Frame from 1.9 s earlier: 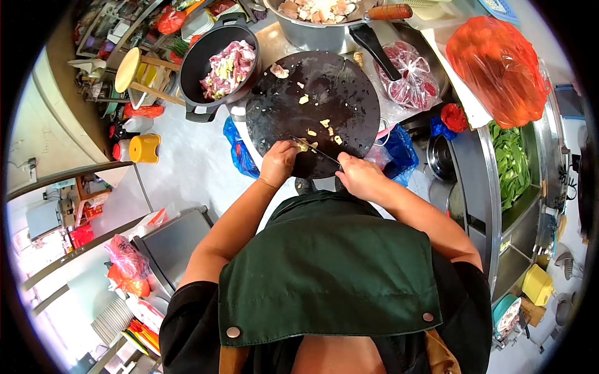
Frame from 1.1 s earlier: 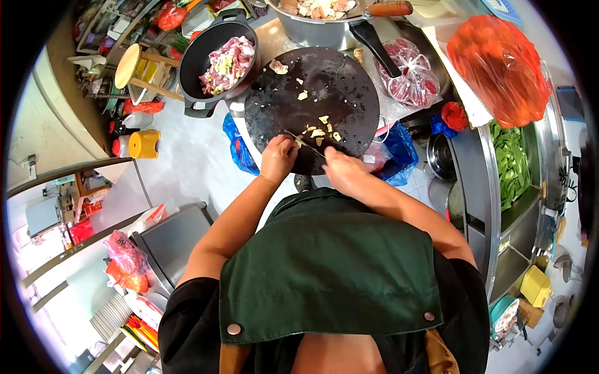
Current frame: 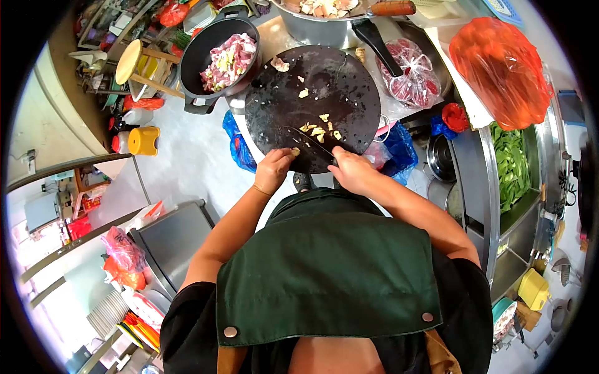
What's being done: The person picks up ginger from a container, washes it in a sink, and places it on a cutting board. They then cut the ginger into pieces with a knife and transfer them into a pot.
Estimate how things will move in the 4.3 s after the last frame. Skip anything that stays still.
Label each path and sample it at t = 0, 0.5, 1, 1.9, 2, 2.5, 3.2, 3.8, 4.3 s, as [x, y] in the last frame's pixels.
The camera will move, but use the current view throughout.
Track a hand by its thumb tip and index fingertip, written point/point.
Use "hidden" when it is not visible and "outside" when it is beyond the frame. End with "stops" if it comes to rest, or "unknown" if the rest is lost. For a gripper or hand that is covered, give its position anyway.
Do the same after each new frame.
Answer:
metal cleaver with black handle: [313, 144] [316, 160] [318, 143] [347, 153] [367, 153] [327, 147] [442, 195] [444, 187] [376, 146]
small ginger chunk: [296, 151] [295, 150] [296, 154] [275, 107] stops
bunch of ginger peels: [318, 129] [318, 129] [316, 132] [314, 125] [316, 130] [361, 138] [421, 152] hidden hidden
left hand: [291, 159]/[294, 156] [290, 157]/[294, 154] [291, 160]/[294, 156] [298, 108]/[320, 112] [304, 112]/[317, 114] [323, 129]/[317, 115] [415, 115]/[413, 115] [367, 56]/[360, 52] [304, 148]/[315, 141]
right hand: [330, 168]/[337, 160] [341, 178]/[345, 172] [338, 166]/[343, 157] [365, 172]/[364, 174] [376, 174]/[375, 174] [321, 169]/[323, 165] [431, 216]/[431, 215] [434, 209]/[435, 210] [394, 190]/[399, 182]

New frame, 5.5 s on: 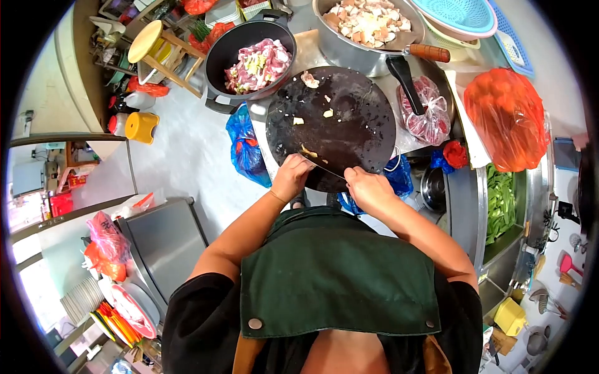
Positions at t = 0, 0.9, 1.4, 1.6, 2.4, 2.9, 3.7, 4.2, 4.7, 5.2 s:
metal cleaver with black handle: [325, 169] [320, 168] [325, 172] [316, 160] [314, 156] [317, 155] [324, 175] [310, 162] [303, 165] [324, 176]
right hand: [349, 184]/[353, 180] [346, 188]/[344, 182] [344, 194]/[349, 187] [334, 185]/[339, 178] [331, 179]/[337, 173] [336, 180]/[341, 174] [347, 193]/[352, 187] [333, 183]/[336, 175] [329, 185]/[332, 178] [340, 197]/[346, 190]

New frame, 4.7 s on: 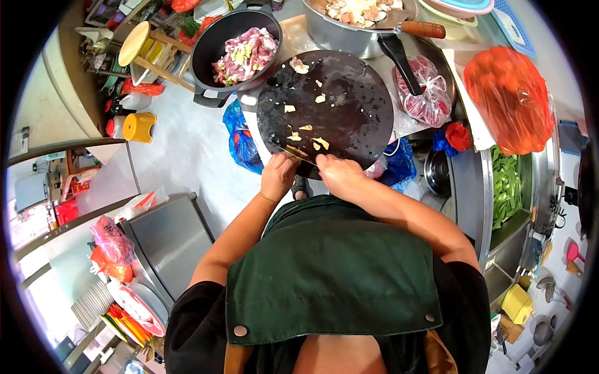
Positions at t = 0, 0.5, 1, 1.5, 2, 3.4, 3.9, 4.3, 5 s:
metal cleaver with black handle: [296, 154] [318, 164] [315, 164] [300, 147] [311, 165] [322, 168] [316, 144] [323, 149] [334, 138]
long ginger piece: [293, 157] [299, 154] [294, 157] [291, 159] [293, 162] [299, 157] [293, 158] [274, 135] [283, 115]
bunch of ginger peels: [313, 141] [313, 141] [313, 141] [313, 141] [313, 141] [313, 141] [325, 143] [324, 136] [320, 142]
left hand: [295, 165]/[296, 160] [299, 162]/[298, 157] [294, 165]/[295, 160] [291, 168]/[293, 163] [290, 166]/[291, 161] [298, 165]/[297, 160] [293, 164]/[288, 161] [275, 137]/[267, 134] [325, 141]/[325, 119]
right hand: [324, 174]/[327, 166] [336, 186]/[342, 177] [338, 180]/[341, 172] [322, 169]/[326, 160] [335, 185]/[339, 176] [342, 187]/[347, 177] [338, 172]/[343, 164] [357, 175]/[353, 158] [353, 162]/[351, 162]

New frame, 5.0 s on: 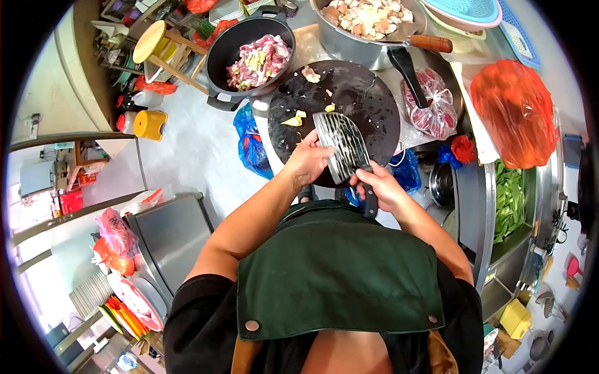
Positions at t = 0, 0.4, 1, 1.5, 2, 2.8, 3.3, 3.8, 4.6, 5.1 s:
metal cleaver with black handle: [342, 147] [374, 156] [340, 157] [445, 212] [443, 193] [352, 132] [345, 127] [347, 125] [356, 133] [345, 130]
small ginger chunk: [300, 114] [300, 114] [300, 114] [300, 114] [300, 114] [300, 114] [300, 114] [300, 114] [331, 127] [334, 126]
small ginger bit: [329, 108] [329, 108] [329, 108] [329, 108] [327, 107] [340, 123] [340, 123] [336, 124] hidden hidden
left hand: [332, 149]/[333, 128] [319, 151]/[313, 135] [338, 148]/[331, 135] [427, 181]/[433, 175] [366, 122]/[372, 117] [336, 128]/[337, 124] [334, 127]/[334, 127] [332, 129]/[332, 128] [326, 128]/[326, 128] [329, 132]/[329, 132]
right hand: [359, 170]/[356, 171] [380, 179]/[378, 177] [341, 183]/[340, 178] [438, 234]/[438, 231] [434, 222]/[437, 220] [369, 161]/[376, 155] [359, 157]/[367, 151] [357, 154]/[365, 149] [364, 164]/[372, 157] [356, 159]/[364, 154]

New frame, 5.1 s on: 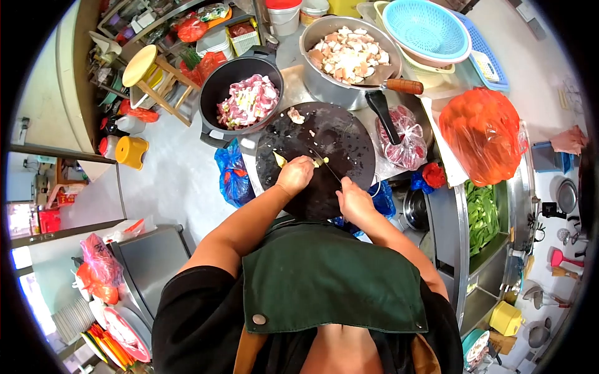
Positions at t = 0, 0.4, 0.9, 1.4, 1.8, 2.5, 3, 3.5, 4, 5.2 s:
metal cleaver with black handle: [328, 167] [323, 169] [321, 163] [334, 155] [353, 181] [287, 122] [364, 164] [350, 183] [338, 191] [333, 175]
long ginger piece: [280, 159] [280, 159] [280, 159] [280, 159] [280, 159] [280, 159] [283, 163] [315, 176] stops
left hand: [312, 170]/[312, 169] [311, 170]/[311, 170] [310, 169]/[309, 169] [309, 147]/[319, 149] [307, 145]/[315, 147] [264, 96]/[265, 92] [278, 148]/[274, 143] [315, 182]/[315, 171] [316, 180]/[316, 176] [314, 161]/[315, 159]
right hand: [338, 193]/[344, 188] [335, 193]/[341, 188] [331, 189]/[338, 184] [342, 183]/[347, 176] [358, 201]/[358, 201] [295, 159]/[294, 148] [361, 191]/[362, 188] [358, 211]/[363, 198] [350, 213]/[356, 207] [352, 198]/[355, 187]

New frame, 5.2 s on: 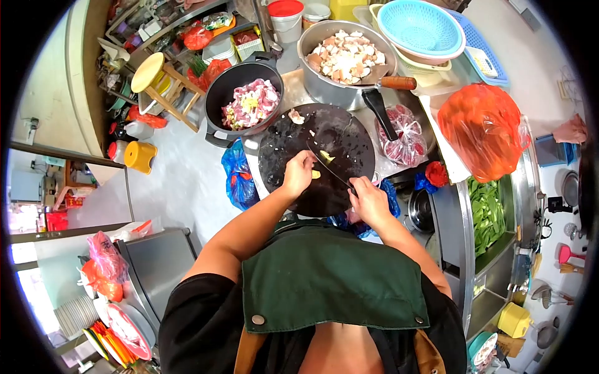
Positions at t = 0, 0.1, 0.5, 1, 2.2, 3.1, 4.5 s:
metal cleaver with black handle: [330, 170] [335, 167] [357, 170] [334, 186] [335, 183] [329, 177] [351, 141]
left hand: [313, 158]/[315, 156] [314, 149]/[322, 148] [311, 153]/[313, 152] [313, 177]/[313, 175] [314, 172]/[315, 170] [316, 170]/[314, 169] [285, 109]/[293, 108]
right hand: [350, 193]/[353, 182] [348, 191]/[353, 181] [361, 196]/[363, 191] [344, 212]/[351, 206] [348, 207]/[353, 201] [340, 195]/[345, 190] [360, 164]/[365, 155]

